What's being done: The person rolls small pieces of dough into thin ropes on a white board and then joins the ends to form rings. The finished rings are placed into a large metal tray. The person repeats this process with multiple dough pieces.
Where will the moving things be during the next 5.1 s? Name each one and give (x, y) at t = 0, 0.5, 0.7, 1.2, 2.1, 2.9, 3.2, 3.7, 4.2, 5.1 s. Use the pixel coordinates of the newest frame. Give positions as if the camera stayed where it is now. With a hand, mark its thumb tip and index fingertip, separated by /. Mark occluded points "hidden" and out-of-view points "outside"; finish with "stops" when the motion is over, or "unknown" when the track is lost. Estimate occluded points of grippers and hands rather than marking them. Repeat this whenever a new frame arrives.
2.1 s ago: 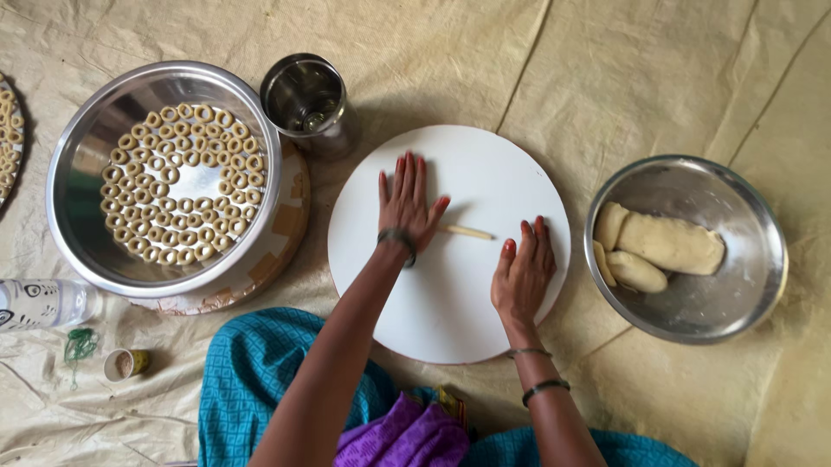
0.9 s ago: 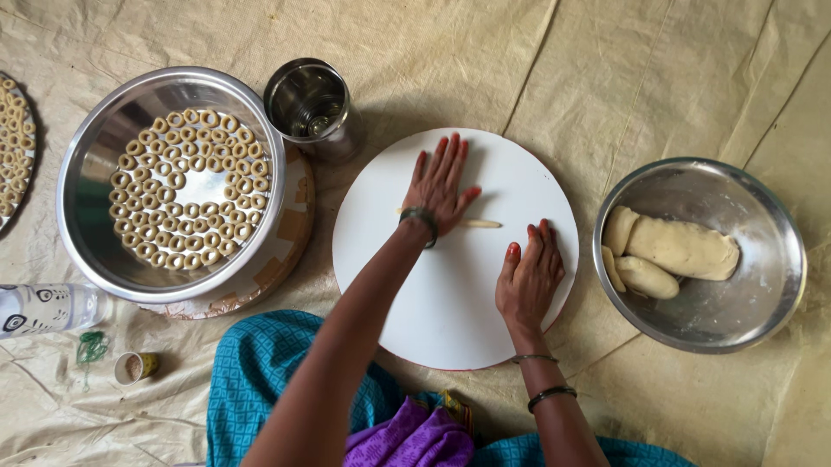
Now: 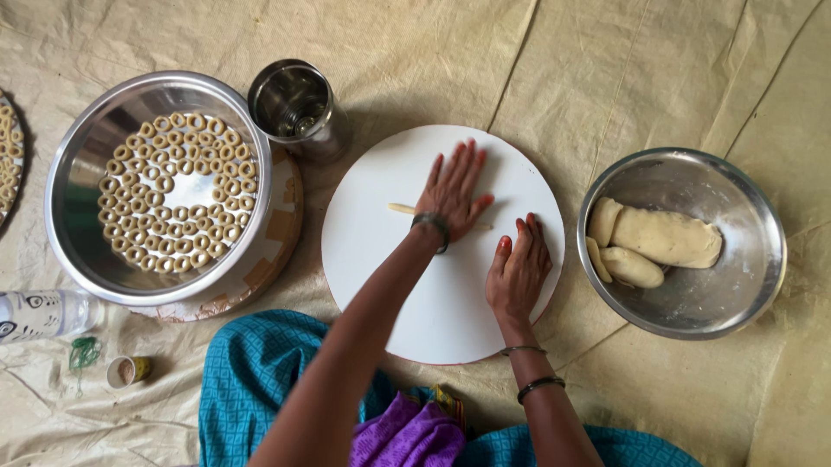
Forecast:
long dough rope: (441, 217) (434, 249) (442, 219) (431, 263) (435, 256) (434, 218) (425, 257) (445, 207) (433, 259) (428, 273)
left hand: (491, 195)/(480, 150) (486, 258)/(465, 215) (506, 193)/(482, 151) (483, 312)/(482, 264) (491, 293)/(488, 246) (475, 202)/(455, 161) (454, 286)/(449, 239) (487, 168)/(463, 128) (437, 265)/(425, 220) (420, 283)/(419, 236)

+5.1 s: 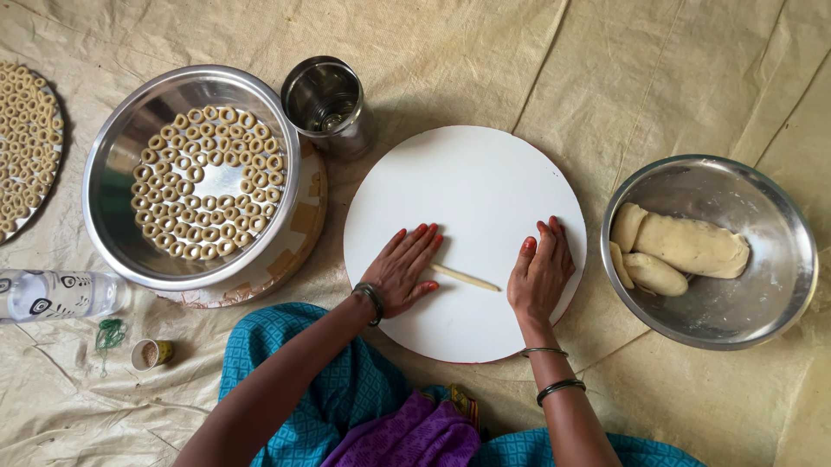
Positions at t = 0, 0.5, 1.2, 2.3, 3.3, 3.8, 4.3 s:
long dough rope: (447, 271) (463, 222) (450, 245) (451, 245) (465, 208) (471, 247) (484, 208)
left hand: (439, 281)/(439, 235) (471, 186)/(454, 138) (486, 241)/(473, 194) (416, 262)/(386, 230) stops
right hand: (529, 238)/(539, 224) (530, 239)/(538, 225) (530, 238)/(538, 224) (530, 238)/(541, 220) (473, 162)/(498, 130) (472, 237)/(495, 203) (473, 159)/(497, 130)

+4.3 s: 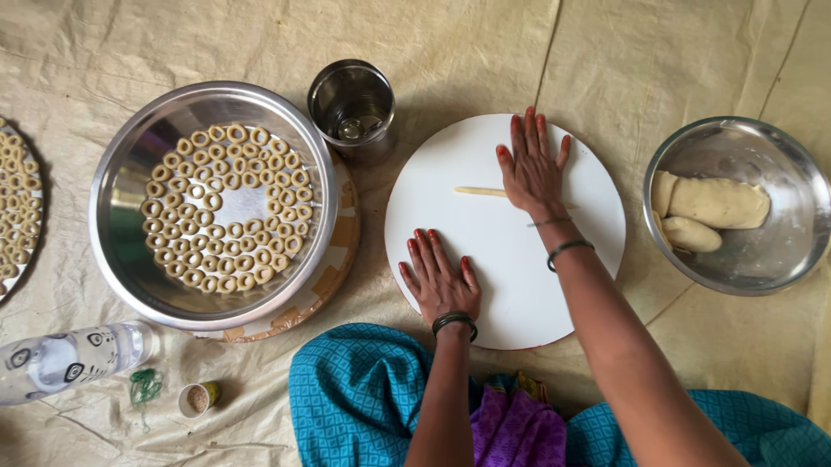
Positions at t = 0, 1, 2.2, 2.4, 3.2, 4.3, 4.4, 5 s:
long dough rope: (515, 195) (518, 205) (512, 213) (515, 189) (512, 238) (524, 193) (524, 188) (529, 223)
right hand: (500, 147)/(518, 115) (460, 207)/(466, 168) (455, 224)/(455, 189) (450, 164)/(461, 129) (514, 247)/(521, 210) (539, 157)/(553, 125) (540, 150)/(553, 118) (543, 218)/(554, 184)

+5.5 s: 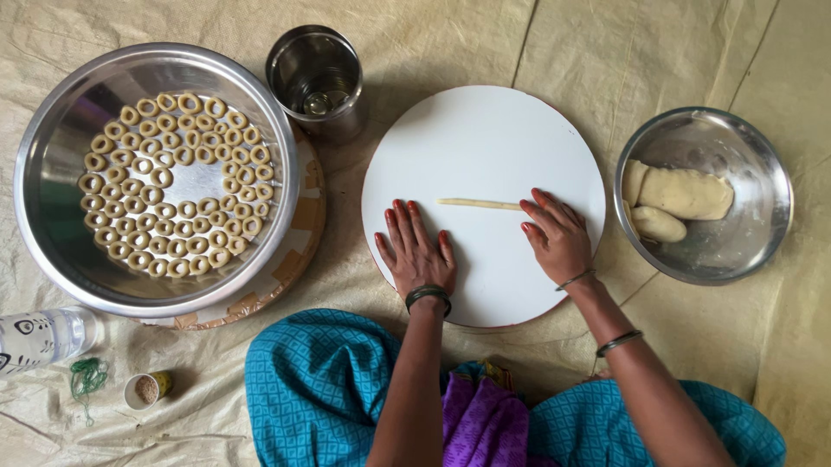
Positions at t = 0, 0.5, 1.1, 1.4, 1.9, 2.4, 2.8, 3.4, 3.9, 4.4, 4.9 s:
long dough rope: (504, 205) (510, 209) (502, 218) (493, 220) (478, 220) (480, 220) (480, 220) (481, 243) (502, 189) (505, 233) (513, 230)
short dough piece: hidden hidden hidden hidden (547, 201) (548, 187) (526, 167) (491, 135) stops
left hand: (441, 233)/(407, 202) (450, 235)/(409, 204) (508, 256)/(499, 208) (525, 256)/(511, 208) (518, 256)/(503, 208) (427, 239)/(383, 217) (429, 238)/(384, 216) (429, 237)/(386, 215) (433, 231)/(388, 209) stops
right hand: (523, 226)/(522, 204) (521, 215)/(524, 208) (519, 219)/(519, 211) (520, 219)/(518, 210) (535, 204)/(535, 200) (551, 193)/(547, 176) (485, 150)/(473, 142) (481, 258)/(498, 219) (498, 149)/(530, 112) (480, 232)/(519, 205) (478, 228)/(484, 189)

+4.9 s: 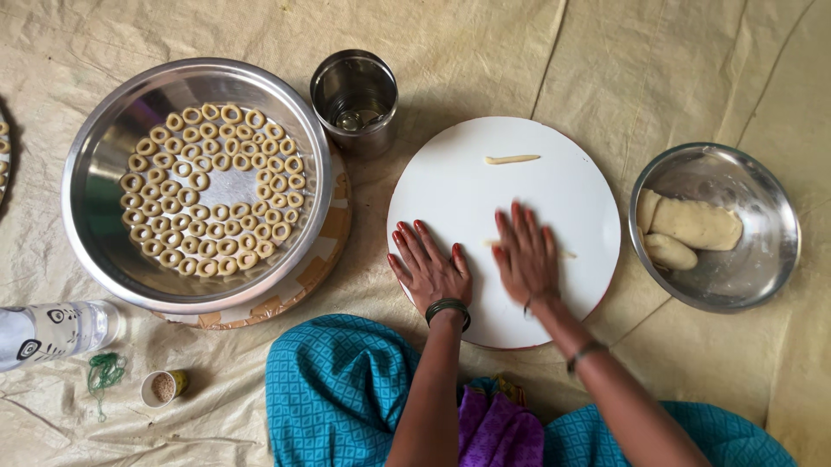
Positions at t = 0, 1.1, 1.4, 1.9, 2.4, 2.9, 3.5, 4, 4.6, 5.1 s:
long dough rope: (530, 249) (526, 262) (529, 258) (528, 256) (534, 216) (517, 256) (512, 242) (510, 210) (502, 257) (504, 228)
left hand: (454, 245)/(413, 222) (455, 278)/(421, 209) (444, 252)/(431, 203) (445, 210)/(443, 177) (454, 214)/(450, 180) (455, 207)/(456, 170) (448, 206)/(451, 161) (465, 191)/(452, 159) (471, 181)/(450, 159) (468, 180)/(448, 160)
right hand: (495, 246)/(502, 209) (491, 267)/(524, 234) (494, 265)/(522, 231) (488, 268)/(510, 234) (499, 174)/(530, 146) (471, 281)/(490, 242) (465, 254)/(483, 215) (463, 187)/(475, 145) (447, 287)/(465, 244) (454, 213)/(479, 176)

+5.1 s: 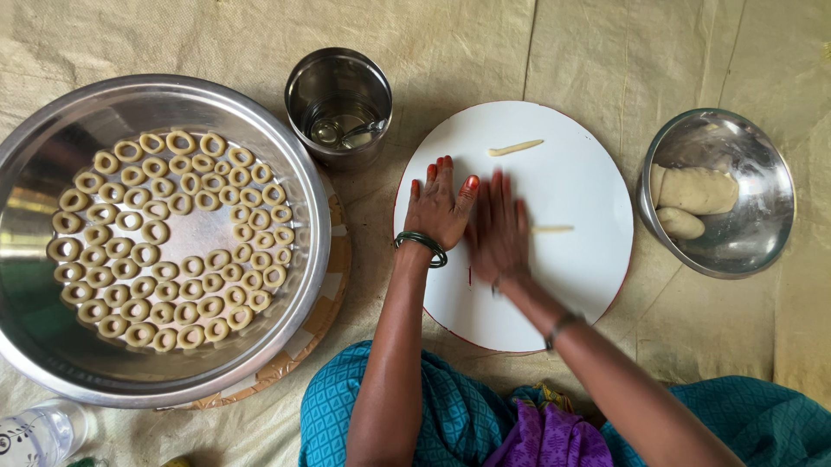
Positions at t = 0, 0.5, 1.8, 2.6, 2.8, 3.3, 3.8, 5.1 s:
long dough rope: (523, 230) (526, 231) (522, 248) (524, 223) (523, 259) (542, 195) (530, 254) (540, 209)
right hand: (462, 219)/(483, 174) (481, 222)/(486, 177) (500, 266)/(521, 221) (529, 213)/(545, 171) (522, 289)/(535, 245) (558, 142)/(578, 111) (537, 270)/(547, 230) (488, 154)/(509, 112)

